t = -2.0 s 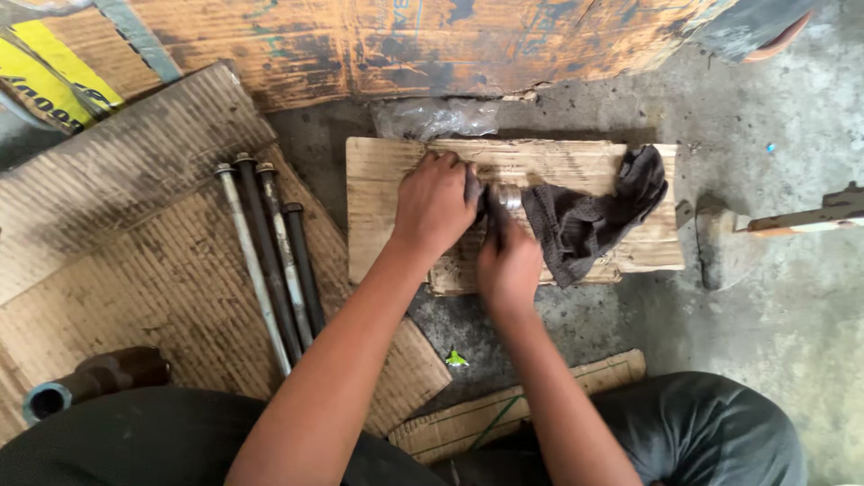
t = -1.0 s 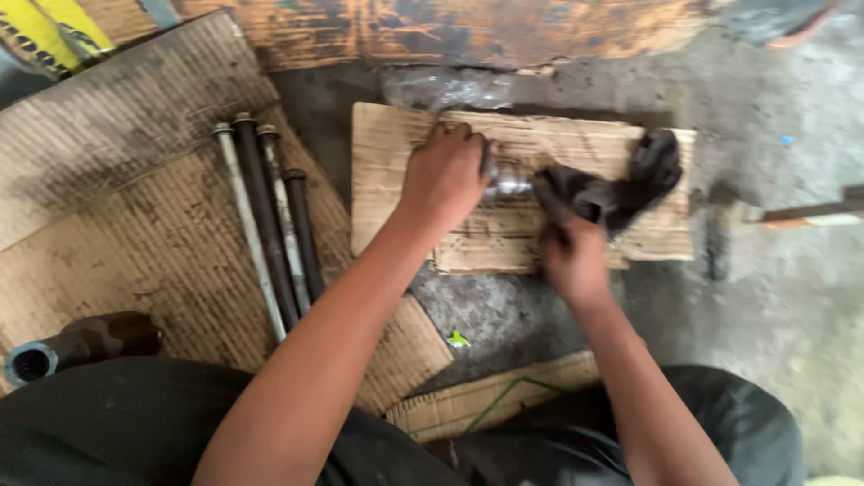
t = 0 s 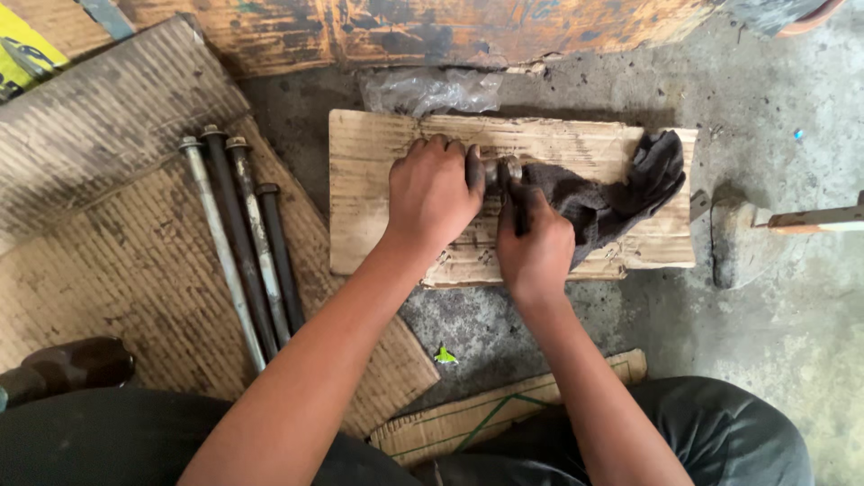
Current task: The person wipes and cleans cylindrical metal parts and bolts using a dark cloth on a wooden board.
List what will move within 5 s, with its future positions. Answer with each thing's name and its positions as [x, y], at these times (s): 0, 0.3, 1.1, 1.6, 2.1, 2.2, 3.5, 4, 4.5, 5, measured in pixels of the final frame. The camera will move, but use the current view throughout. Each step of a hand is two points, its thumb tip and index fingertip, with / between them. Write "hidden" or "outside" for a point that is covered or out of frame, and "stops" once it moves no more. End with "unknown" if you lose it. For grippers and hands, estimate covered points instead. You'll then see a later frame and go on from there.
thin flat metal file: [508, 189] [505, 180] [504, 205] [502, 228] [542, 182] [562, 206] [508, 205] [527, 188] [511, 183] [495, 175]
right hand: [512, 200]/[514, 188] [508, 189]/[507, 157] [506, 217]/[501, 177] [507, 267]/[511, 239] [549, 195]/[551, 180] [548, 189]/[549, 183] [503, 204]/[532, 174] [534, 200]/[552, 173] [505, 207]/[512, 158] [494, 197]/[501, 149]

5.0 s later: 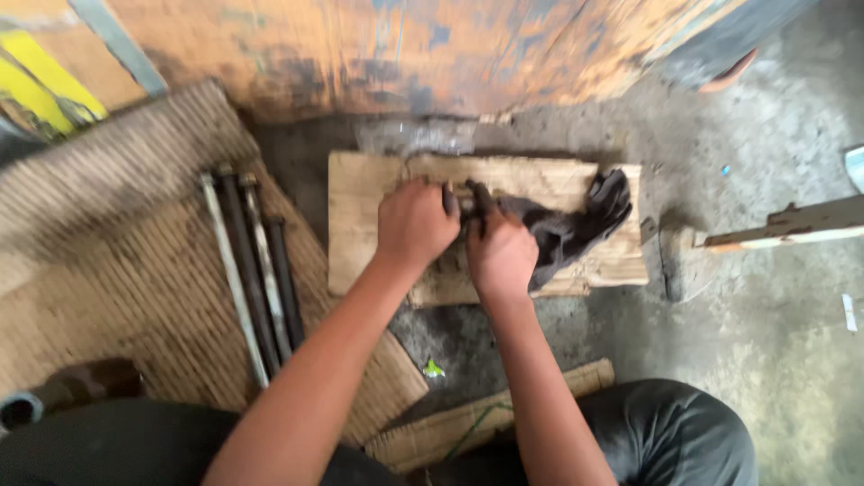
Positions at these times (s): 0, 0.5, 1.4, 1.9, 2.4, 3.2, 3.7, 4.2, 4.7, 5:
cylindrical metal part: [464, 205] [471, 198] [462, 209] [457, 197] [459, 207] [461, 202] [463, 220] [454, 210] [458, 226] [460, 224]
thin flat metal file: [477, 203] [483, 219] [543, 219] [466, 196] [481, 224] [473, 201] [476, 213] [470, 207] [477, 225] [480, 221]
left hand: [457, 187]/[441, 198] [451, 179]/[438, 192] [443, 190]/[431, 206] [449, 190]/[434, 208] [444, 187]/[435, 199] [448, 196]/[436, 206] [447, 208]/[435, 203] [444, 204]/[433, 205] [447, 204]/[435, 205] [446, 210]/[434, 208]
right hand: [477, 221]/[480, 181] [483, 249]/[489, 189] [539, 235]/[546, 201] [467, 205]/[473, 197] [486, 245]/[477, 214] [472, 224]/[477, 209] [480, 243]/[479, 205] [472, 221]/[466, 198] [480, 250]/[474, 209] [480, 237]/[472, 200]

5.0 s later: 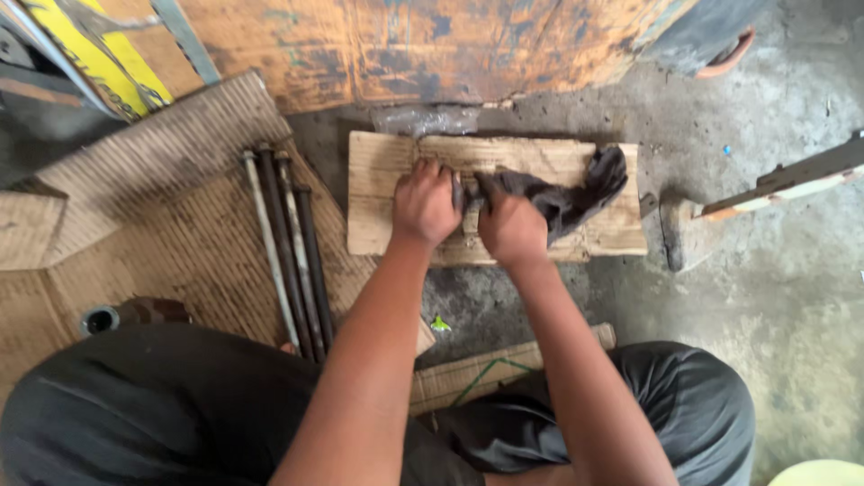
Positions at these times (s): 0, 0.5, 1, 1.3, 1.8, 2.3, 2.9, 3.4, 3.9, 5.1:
cylindrical metal part: [468, 196] [467, 194] [470, 191] [475, 188] [469, 189] [459, 183] [454, 208] [447, 200] [452, 195] [474, 191]
thin flat metal file: [485, 192] [484, 199] [545, 227] [531, 218] [511, 213] [511, 202] [517, 185] [519, 184] [528, 204] [485, 190]
left hand: [455, 183]/[446, 183] [458, 188]/[446, 182] [454, 172]/[443, 184] [457, 168]/[448, 180] [454, 173]/[444, 182] [450, 166]/[430, 181] [445, 163]/[417, 175] [426, 220]/[429, 174] [442, 215]/[431, 188] [455, 170]/[449, 181]
right hand: [485, 205]/[478, 173] [477, 223]/[479, 222] [533, 228]/[530, 213] [533, 199]/[522, 199] [532, 201]/[515, 198] [531, 194]/[514, 193] [542, 183]/[537, 193] [541, 188]/[536, 187] [536, 191]/[530, 193] [490, 195]/[486, 190]

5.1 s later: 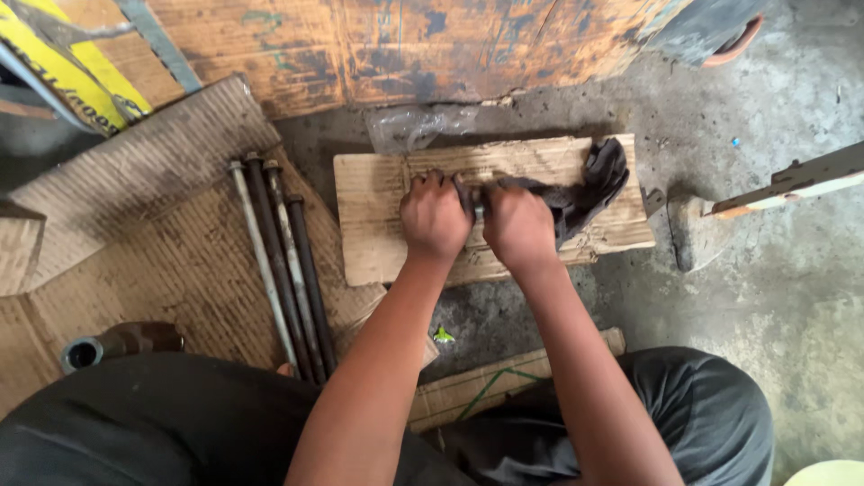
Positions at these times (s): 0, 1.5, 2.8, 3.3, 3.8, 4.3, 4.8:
thin flat metal file: [487, 201] [521, 187] [494, 217] [491, 201] [503, 197] [538, 163] [545, 158]
left hand: [456, 183]/[449, 193] [456, 173]/[448, 187] [467, 181]/[460, 177] [475, 189]/[461, 186] [477, 200]/[465, 186] [475, 173]/[464, 178] [470, 162]/[456, 170]
right hand: [493, 207]/[489, 201] [519, 186]/[526, 183] [499, 228]/[501, 225] [493, 219]/[498, 214] [500, 208]/[496, 195] [549, 164]/[551, 168] [562, 168]/[567, 160]

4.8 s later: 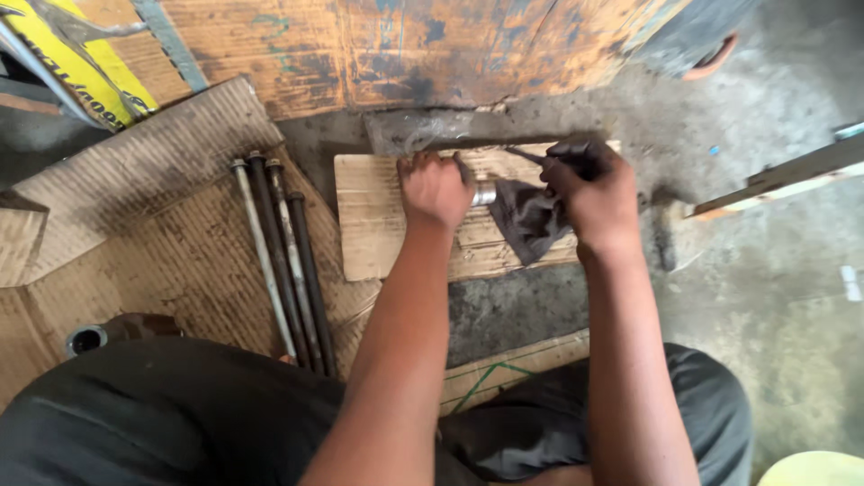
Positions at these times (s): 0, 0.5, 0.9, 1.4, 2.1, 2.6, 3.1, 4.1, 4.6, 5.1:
cylindrical metal part: [478, 193] [454, 219] [463, 229] [462, 223] [461, 221] stops
thin flat metal file: [531, 158] [508, 218] [492, 226] [509, 200] [484, 232] [482, 230] [476, 230] [500, 197] [486, 214] [494, 212]
left hand: [461, 164]/[448, 172] [442, 183]/[424, 197] [453, 255]/[448, 208] [440, 249]/[435, 217] [433, 236]/[429, 215] [452, 247]/[429, 208] [457, 239]/[432, 208] [457, 248]/[434, 209] stops
right hand: [546, 167]/[551, 160] [509, 209]/[517, 203] [488, 230]/[484, 203] [509, 215]/[506, 196] [485, 229]/[474, 200] [491, 233]/[479, 219] [486, 233]/[475, 207] [500, 215]/[505, 195] [492, 216]/[501, 210] [488, 215]/[488, 205]

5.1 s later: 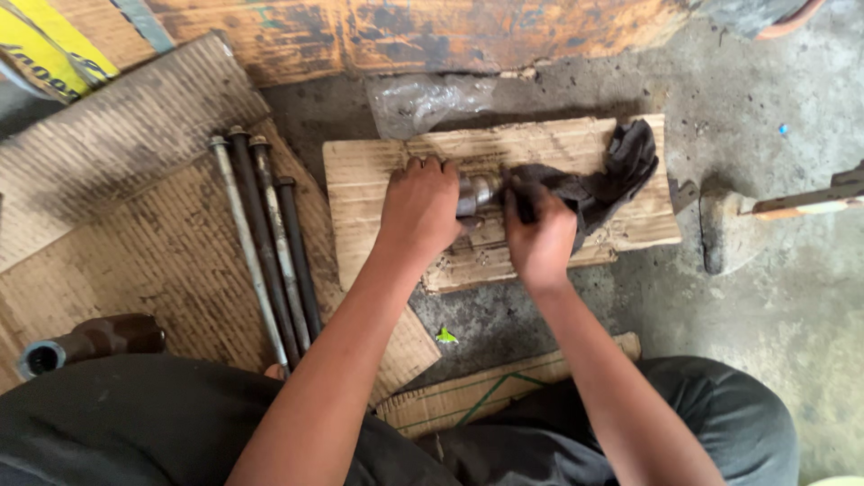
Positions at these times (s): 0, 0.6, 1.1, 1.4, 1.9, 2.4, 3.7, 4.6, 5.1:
thin flat metal file: [513, 192] [495, 196] [501, 201] [487, 219] [487, 195] [488, 210] [493, 184] [511, 211] [501, 191]
left hand: [462, 232]/[445, 181] [455, 226]/[444, 182] [462, 224]/[444, 182] [450, 218]/[446, 175] [460, 221]/[441, 181] [452, 218]/[444, 182] [459, 231]/[446, 175] [462, 223]/[446, 179] [464, 225]/[448, 184]
right hand: [506, 196]/[507, 184] [496, 208]/[493, 181] [499, 212]/[495, 189] [487, 217]/[490, 205] [492, 202]/[494, 187] [489, 214]/[487, 182] [504, 202]/[503, 191] [502, 209]/[506, 188] [504, 199]/[507, 192]

